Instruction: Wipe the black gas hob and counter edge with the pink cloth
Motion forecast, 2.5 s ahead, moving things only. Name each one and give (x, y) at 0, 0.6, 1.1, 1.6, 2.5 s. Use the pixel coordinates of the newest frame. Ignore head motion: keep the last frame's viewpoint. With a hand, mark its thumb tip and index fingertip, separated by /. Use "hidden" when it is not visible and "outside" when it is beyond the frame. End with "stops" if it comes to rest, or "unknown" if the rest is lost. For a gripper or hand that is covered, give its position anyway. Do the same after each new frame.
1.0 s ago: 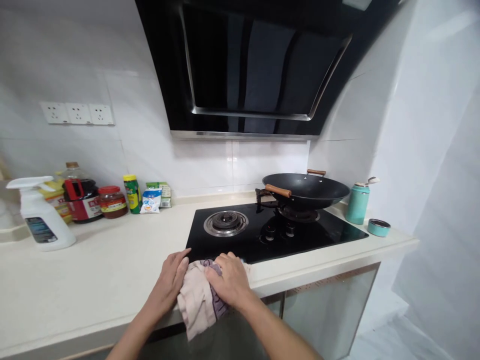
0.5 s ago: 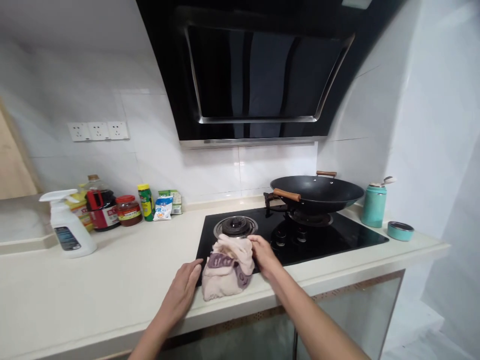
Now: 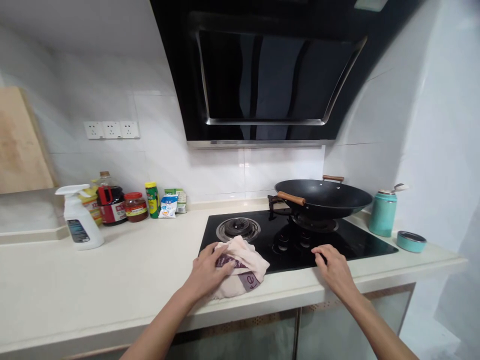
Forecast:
pink cloth with purple patch: (240, 268) (277, 272) (230, 276) (260, 281) (312, 290)
left hand: (230, 265)/(228, 250) (310, 276)/(291, 252) (248, 283)/(241, 259) unknown
right hand: (317, 257)/(311, 256) (320, 260)/(319, 259) stops

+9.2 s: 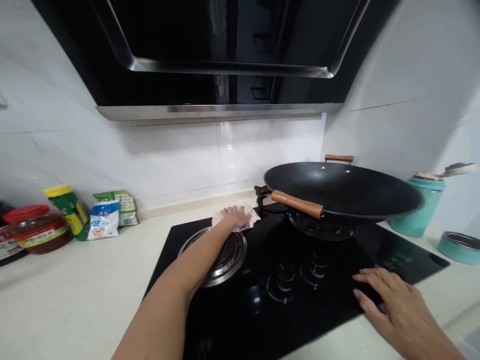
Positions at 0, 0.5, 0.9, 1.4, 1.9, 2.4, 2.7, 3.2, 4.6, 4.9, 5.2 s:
pink cloth with purple patch: (236, 217) (261, 231) (262, 248) (237, 303) outside outside outside outside hidden (225, 229) (229, 225)
left hand: (248, 218)/(242, 209) (280, 236)/(276, 225) (271, 255)/(280, 249) (246, 323)/(263, 306) outside outside/(219, 344) outside/(240, 320) (140, 326)/(151, 311) (164, 328)/(178, 310) (164, 328)/(177, 309) (162, 328)/(174, 312)
right hand: (356, 292)/(353, 282) (358, 290)/(353, 281) (359, 289)/(353, 281) (359, 290)/(353, 281) (359, 290)/(352, 280) (362, 288)/(355, 282) (282, 347)/(269, 315) outside/(182, 339) unknown

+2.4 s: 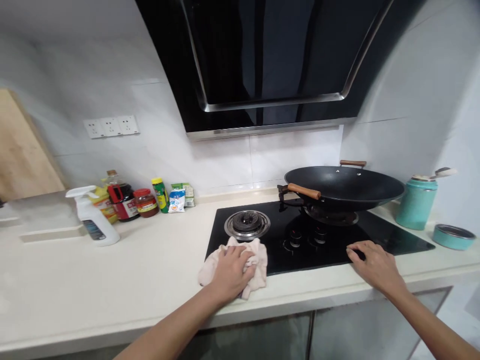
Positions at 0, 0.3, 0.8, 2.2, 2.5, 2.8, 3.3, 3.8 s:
pink cloth with purple patch: (236, 266) (264, 271) (247, 265) hidden (254, 213) (257, 210) (233, 215) (219, 237)
left hand: (252, 267)/(254, 259) (267, 264)/(266, 244) (213, 246)/(215, 244) (222, 254)/(227, 250) (222, 254)/(227, 249) (222, 253)/(226, 250) (219, 248)/(224, 243) (199, 234)/(204, 229)
right hand: (350, 250)/(348, 250) (288, 258)/(282, 249) (232, 262)/(234, 257) unknown

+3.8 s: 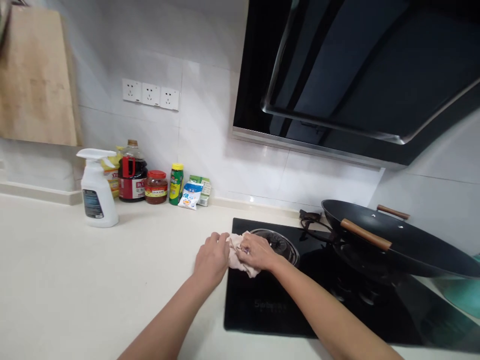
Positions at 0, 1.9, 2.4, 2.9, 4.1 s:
pink cloth with purple patch: (241, 254) hidden (302, 249) hidden (239, 239)
left hand: (225, 245)/(228, 240) (233, 266)/(233, 261) (238, 272)/(239, 271) (240, 272)/(241, 269) (227, 250)/(227, 241)

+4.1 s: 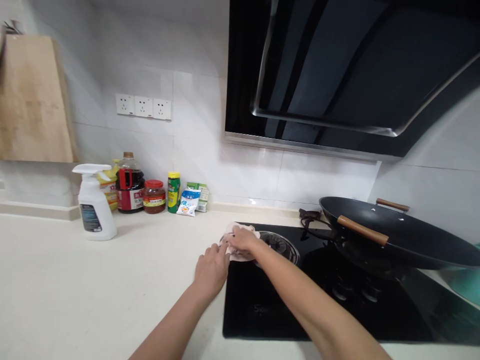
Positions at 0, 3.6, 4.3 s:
pink cloth with purple patch: (239, 243) (265, 226) (238, 233)
left hand: (225, 255)/(226, 246) (234, 263)/(236, 253) (229, 256)/(231, 251)
right hand: (228, 238)/(234, 232) (265, 225)/(269, 230) (245, 235)/(246, 240)

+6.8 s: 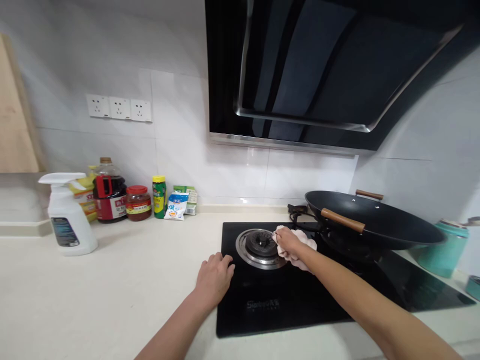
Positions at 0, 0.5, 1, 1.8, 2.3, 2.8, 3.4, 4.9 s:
pink cloth with purple patch: hidden (297, 252) (273, 245) (236, 234) (246, 263) (272, 277) (301, 250) (295, 314)
left hand: (230, 263)/(231, 261) (233, 270)/(234, 267) (235, 273)/(236, 272) (231, 266)/(231, 261) (223, 254)/(222, 245) (227, 254)/(228, 248) (225, 256)/(226, 255) (233, 262)/(232, 259)

